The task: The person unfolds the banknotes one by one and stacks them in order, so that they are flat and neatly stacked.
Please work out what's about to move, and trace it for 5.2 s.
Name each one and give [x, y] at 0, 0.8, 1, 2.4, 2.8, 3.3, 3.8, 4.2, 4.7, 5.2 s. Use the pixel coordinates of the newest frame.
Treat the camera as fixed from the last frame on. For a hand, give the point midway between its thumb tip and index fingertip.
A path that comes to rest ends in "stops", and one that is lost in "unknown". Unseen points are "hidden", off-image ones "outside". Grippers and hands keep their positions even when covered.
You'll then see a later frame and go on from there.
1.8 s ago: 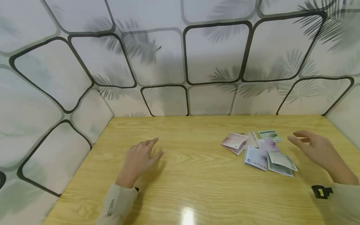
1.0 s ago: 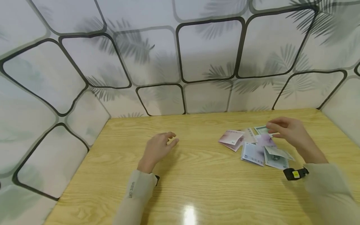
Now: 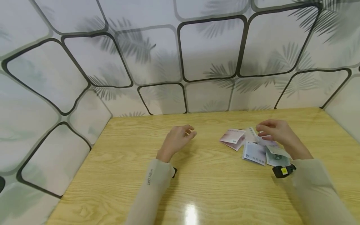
pink 100 banknote: [233, 139] [233, 139] [233, 139] [233, 139] [233, 139] [236, 138] [236, 138] [235, 138] [232, 137] [225, 132]
left hand: [195, 131] [207, 130] [208, 129] [223, 131] [225, 131] [228, 132] [231, 133] [231, 133] [225, 128] [210, 124]
right hand: [256, 125] [252, 128] [251, 128] [248, 131] [248, 132] [249, 133] [248, 132] [247, 131] [242, 132] [243, 129]

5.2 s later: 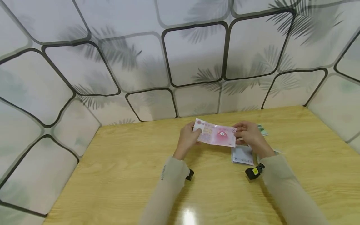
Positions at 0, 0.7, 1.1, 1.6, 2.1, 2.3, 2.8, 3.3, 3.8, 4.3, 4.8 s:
pink 100 banknote: [215, 134] [211, 132] [209, 134] [206, 138] [203, 144] [203, 146] [203, 151] [201, 157] [199, 163] [197, 164] [196, 164]
left hand: [200, 127] [191, 130] [188, 131] [184, 135] [181, 141] [181, 144] [180, 149] [178, 155] [177, 159] [176, 159] [176, 162]
right hand: [232, 130] [230, 129] [228, 131] [226, 134] [223, 139] [223, 143] [223, 147] [221, 153] [218, 158] [216, 156] [216, 155]

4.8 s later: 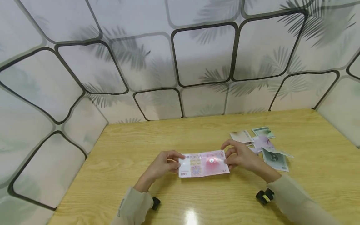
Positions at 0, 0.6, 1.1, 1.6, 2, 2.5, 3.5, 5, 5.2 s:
left hand: [182, 162] [182, 167] [180, 166] [182, 170] [184, 173] [183, 171] [190, 157] [220, 150] [224, 150]
right hand: [222, 156] [220, 160] [217, 164] [217, 169] [216, 171] [214, 170] [225, 154] [269, 149] [276, 147]

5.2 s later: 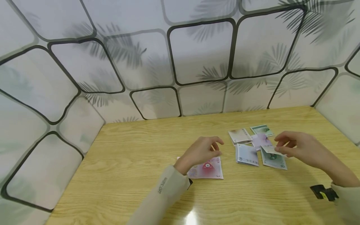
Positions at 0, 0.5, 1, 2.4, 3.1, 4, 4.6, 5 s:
green 50 banknote: [273, 157] [273, 157] [273, 157] [276, 156] [278, 158] [279, 149] [274, 146] [270, 142]
left hand: [222, 149] [231, 147] [243, 146] [267, 151] [274, 149] [260, 136] [249, 132] [245, 134]
right hand: [274, 146] [291, 144] [296, 150] [290, 158] [291, 157] [292, 159] [290, 153] [290, 145]

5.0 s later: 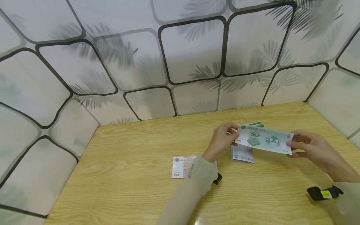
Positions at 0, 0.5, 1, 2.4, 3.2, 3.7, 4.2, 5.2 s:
green 50 banknote: [264, 139] [258, 138] [249, 138] [231, 138] [220, 141] [214, 143] [208, 144] [201, 149]
left hand: [239, 132] [232, 132] [223, 133] [206, 131] [195, 136] [191, 138] [186, 141] [180, 146]
right hand: [283, 141] [281, 138] [271, 137] [250, 133] [238, 136] [233, 137] [227, 138] [219, 141]

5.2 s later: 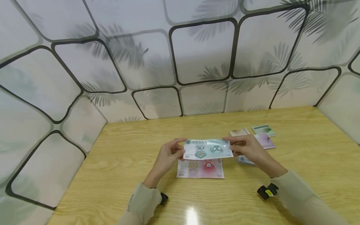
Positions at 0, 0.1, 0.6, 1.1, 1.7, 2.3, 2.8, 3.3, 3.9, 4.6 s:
green 50 banknote: [208, 149] [207, 150] [205, 156] [203, 161] [203, 165] [200, 166] [203, 167] stops
left hand: [186, 146] [186, 147] [184, 150] [182, 154] [182, 163] [181, 165] [183, 159] [194, 150] [212, 141] [227, 134]
right hand: [226, 142] [225, 143] [221, 150] [218, 156] [217, 158] [219, 159] [229, 145] [245, 139] [252, 138] [253, 140]

